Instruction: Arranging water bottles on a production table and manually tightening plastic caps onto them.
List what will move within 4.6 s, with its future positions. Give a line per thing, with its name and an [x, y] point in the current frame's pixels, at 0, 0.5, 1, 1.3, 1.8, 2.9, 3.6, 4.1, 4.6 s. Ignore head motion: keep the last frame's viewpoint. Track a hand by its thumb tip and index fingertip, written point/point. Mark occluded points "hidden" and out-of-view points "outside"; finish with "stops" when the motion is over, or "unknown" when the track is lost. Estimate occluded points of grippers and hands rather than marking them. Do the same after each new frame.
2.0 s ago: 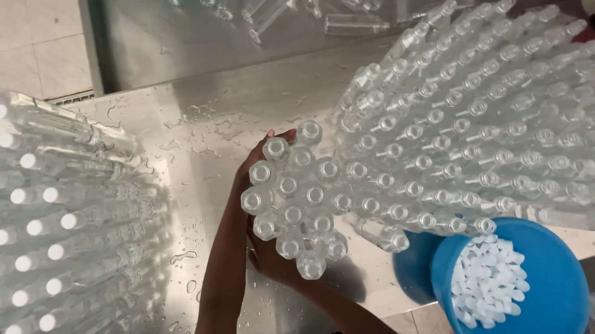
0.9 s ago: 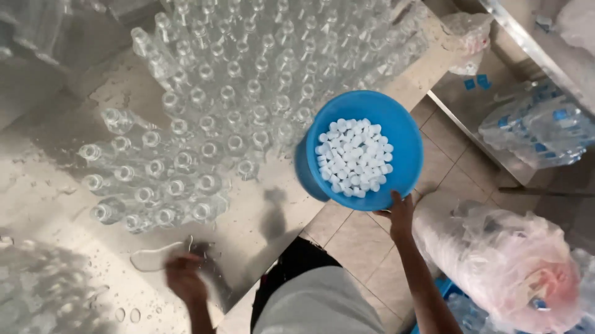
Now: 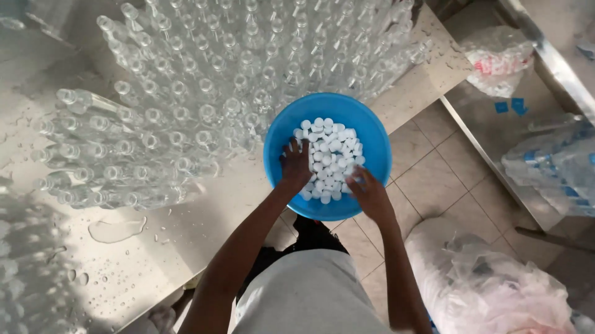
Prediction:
handful of white caps: hidden [304, 148] [302, 139] [301, 145] [305, 159] [66, 273] [43, 266] [46, 279] [68, 281]
white bottle cap: hidden hidden hidden hidden [339, 134] [56, 199] [41, 206] stops
white bottle cap: hidden hidden hidden hidden hidden hidden [29, 255] [34, 193] [39, 186]
left hand: [310, 172]/[304, 142] [309, 140]/[304, 140] [308, 134]/[307, 131] [307, 140]/[305, 128] [314, 157]/[319, 149] [42, 267]/[55, 253] [17, 261]/[25, 251] [20, 271]/[28, 266] [47, 273]/[55, 275]
right hand: [346, 179]/[354, 166] [305, 157]/[310, 137] [304, 147]/[312, 133] [322, 149]/[320, 135] [333, 135]/[338, 124] [57, 206]/[63, 197] outside [40, 208]/[18, 196] [30, 197]/[40, 185]

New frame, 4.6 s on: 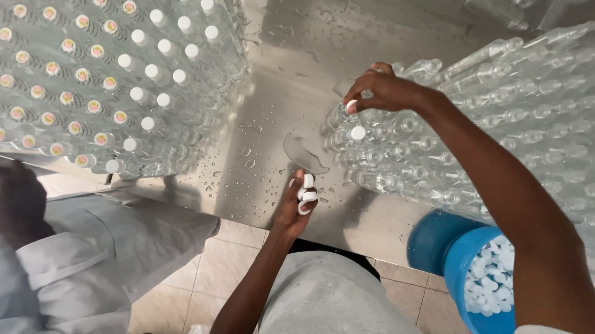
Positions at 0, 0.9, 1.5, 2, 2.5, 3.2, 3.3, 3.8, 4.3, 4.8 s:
handful of white caps: [307, 193] [322, 180] [314, 185] [328, 182] [318, 195] [334, 190] [338, 191] [336, 198] [328, 194] [337, 195]
white bottle cap: hidden [364, 98] [372, 86] stops
white bottle cap: hidden hidden hidden [332, 174] [383, 131] [387, 126] stops
left hand: [301, 173]/[300, 178] [319, 154]/[316, 160] [310, 162]/[310, 167] [322, 155]/[320, 165] [315, 166]/[322, 176] [325, 162]/[350, 177] [330, 162]/[353, 179] [348, 183]/[352, 178] [332, 180]/[343, 174] [339, 173]/[350, 174]
right hand: [349, 113]/[350, 105] [363, 108]/[362, 99] [371, 86]/[364, 85] [328, 180]/[327, 156] [376, 137]/[380, 124] [375, 134]/[377, 124] [351, 175]/[350, 158] [373, 158]/[375, 148] [366, 156]/[368, 151] [355, 184]/[357, 166]

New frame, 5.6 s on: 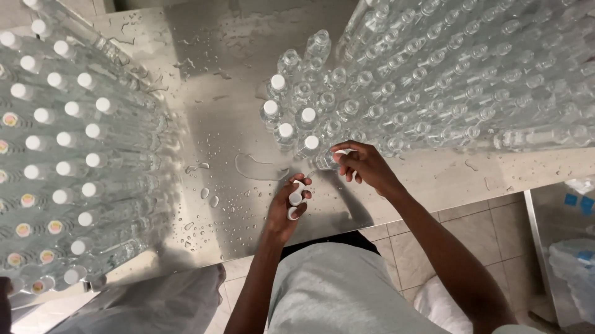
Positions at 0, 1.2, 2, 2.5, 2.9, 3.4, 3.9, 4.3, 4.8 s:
handful of white caps: [296, 199] [282, 209] [295, 192] [292, 190] [270, 203] [279, 203] [290, 188] [279, 207] hidden
white bottle cap: hidden hidden [297, 179] [304, 159] [306, 89] stops
white bottle cap: hidden hidden hidden hidden hidden hidden [283, 171] [289, 86] [288, 56]
left hand: [296, 185]/[302, 176] [271, 186]/[288, 181] [297, 179]/[300, 176] [297, 168]/[299, 153] [265, 184]/[267, 177] [273, 182]/[279, 179] [298, 175]/[288, 160] [265, 177]/[274, 173] [257, 196]/[256, 193]
right hand: [336, 158]/[331, 151] [333, 137]/[328, 121] [329, 143]/[325, 126] [309, 169]/[305, 152] [304, 98]/[304, 88] [300, 89]/[299, 83] [293, 195]/[278, 177] [294, 101]/[286, 87] [284, 56]/[283, 57]

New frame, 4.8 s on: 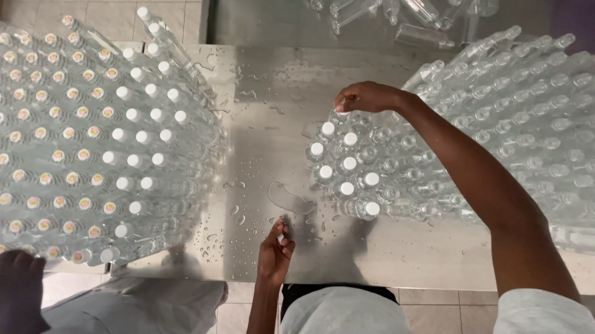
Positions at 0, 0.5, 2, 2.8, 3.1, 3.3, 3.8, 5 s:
clear water bottle: [314, 157] [314, 157] [313, 156] [258, 203] [276, 228] [282, 229] [284, 231] [282, 330]
white bottle cap: [317, 148] [317, 148] [316, 147] [236, 172] [268, 195] [276, 194] [279, 195] [311, 325]
white bottle cap: [283, 239] [300, 221] [366, 117] stops
left hand: [282, 227]/[281, 223] [301, 211]/[298, 190] [310, 166]/[310, 135] [258, 203]/[261, 192] [279, 218]/[285, 218] [285, 220]/[292, 219] [292, 222]/[296, 224] [273, 330]/outside
right hand: [338, 109]/[336, 109] [337, 113]/[333, 109] [365, 117]/[361, 112] [381, 195]/[376, 182] [352, 243]/[347, 233] [341, 255]/[334, 246] [331, 263]/[327, 256] [323, 329]/[324, 296]

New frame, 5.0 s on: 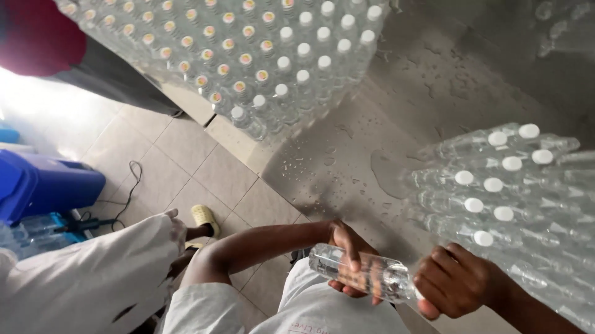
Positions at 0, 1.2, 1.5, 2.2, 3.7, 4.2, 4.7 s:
clear water bottle: [364, 274] outside outside stops
clear water bottle: [437, 180] [437, 180] [437, 180] [437, 177] [378, 195] [378, 220] [401, 221]
white bottle cap: [464, 178] [464, 178] [464, 178] hidden [415, 164] [439, 203] [428, 97]
white bottle cap: [419, 290] outside outside stops
left hand: [353, 268]/[377, 299] [418, 40]/[394, 17] [383, 49]/[392, 58] [420, 108]/[424, 97] [384, 220]/[386, 204] [381, 246]/[389, 224] [384, 233]/[410, 231]
right hand: [424, 301]/[426, 275] [462, 247]/[459, 264] [462, 244]/[460, 258] [445, 179]/[457, 169] [419, 189]/[405, 173] [425, 215]/[441, 215] [465, 205]/[464, 220]

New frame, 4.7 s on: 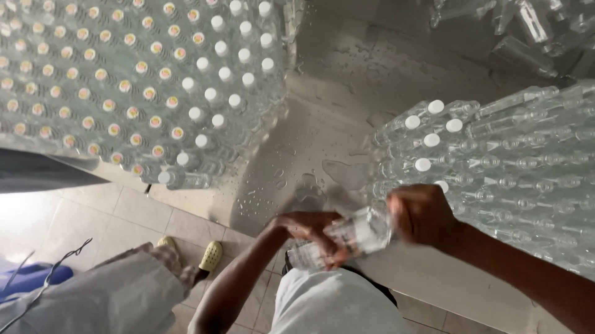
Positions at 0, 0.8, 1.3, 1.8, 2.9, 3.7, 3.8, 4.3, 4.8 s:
clear water bottle: [346, 238] [305, 39] [292, 30] [292, 30] hidden hidden hidden hidden hidden
clear water bottle: [429, 165] [429, 165] [429, 165] [401, 172] [341, 203] [327, 224] [329, 228] [349, 174] [311, 70]
white bottle cap: [334, 112] [308, 20] [298, 2] [298, 2] hidden hidden hidden hidden hidden
white bottle cap: [441, 173] [441, 173] [441, 173] [412, 177] [360, 178] [363, 218] [368, 227] [390, 164] [307, 53]
left hand: [337, 253]/[362, 239] [321, 52]/[291, 44] [300, 60]/[301, 54] [351, 166]/[363, 145] [352, 230]/[349, 205] [326, 261]/[357, 237] [324, 263]/[348, 269] [338, 202]/[347, 168] [334, 81]/[302, 72]
right hand: [395, 205]/[401, 217] [453, 220]/[450, 237] [416, 203]/[419, 198] [387, 197]/[396, 186] [373, 199]/[358, 180] [382, 251]/[387, 227] [384, 266]/[391, 238] [388, 184]/[399, 184] [400, 206]/[397, 221]

